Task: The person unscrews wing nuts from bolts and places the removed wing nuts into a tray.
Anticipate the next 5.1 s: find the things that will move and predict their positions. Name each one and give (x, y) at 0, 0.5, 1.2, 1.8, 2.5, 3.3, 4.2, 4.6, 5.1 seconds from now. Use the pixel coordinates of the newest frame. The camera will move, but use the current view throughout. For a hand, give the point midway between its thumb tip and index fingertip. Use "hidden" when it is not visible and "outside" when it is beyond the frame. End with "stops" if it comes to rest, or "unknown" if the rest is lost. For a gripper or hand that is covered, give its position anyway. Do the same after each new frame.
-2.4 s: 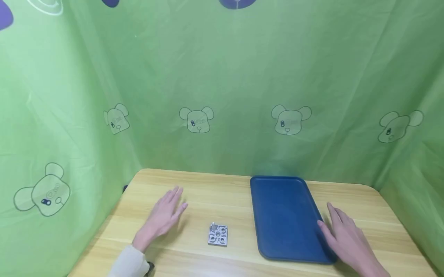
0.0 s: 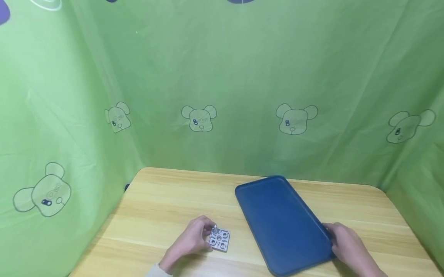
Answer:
blue plastic tray: (284, 222) (272, 220) (257, 211) (251, 206) (249, 203) stops
square metal plate with bolt: (219, 239) (220, 242) (225, 249) (228, 251) (230, 254) (235, 244) (236, 223) (238, 220) (240, 216)
metal wing nut: (216, 230) (217, 233) (223, 240) (227, 242) (230, 244) (237, 235) (242, 217) (244, 215) (245, 211)
left hand: (225, 237) (225, 240) (231, 246) (233, 247) (234, 248) (241, 238) (249, 219) (251, 217) (252, 215)
right hand: (338, 230) (324, 214) (300, 194) (289, 184) (285, 180) (294, 182) (293, 197) (281, 203) (273, 207)

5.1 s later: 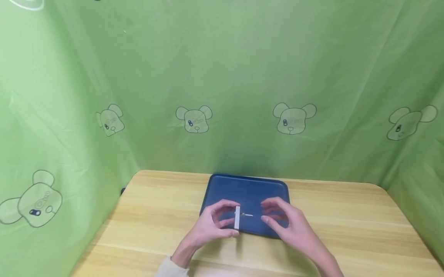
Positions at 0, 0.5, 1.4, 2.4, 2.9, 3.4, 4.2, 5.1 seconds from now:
square metal plate with bolt: (237, 220) (242, 221) (246, 223) stops
metal wing nut: (243, 214) (248, 215) (251, 218) stops
left hand: (249, 218) (253, 220) (257, 223) stops
right hand: (271, 210) (266, 213) (261, 215) (259, 217) (260, 218) (261, 215) (262, 215) (261, 219)

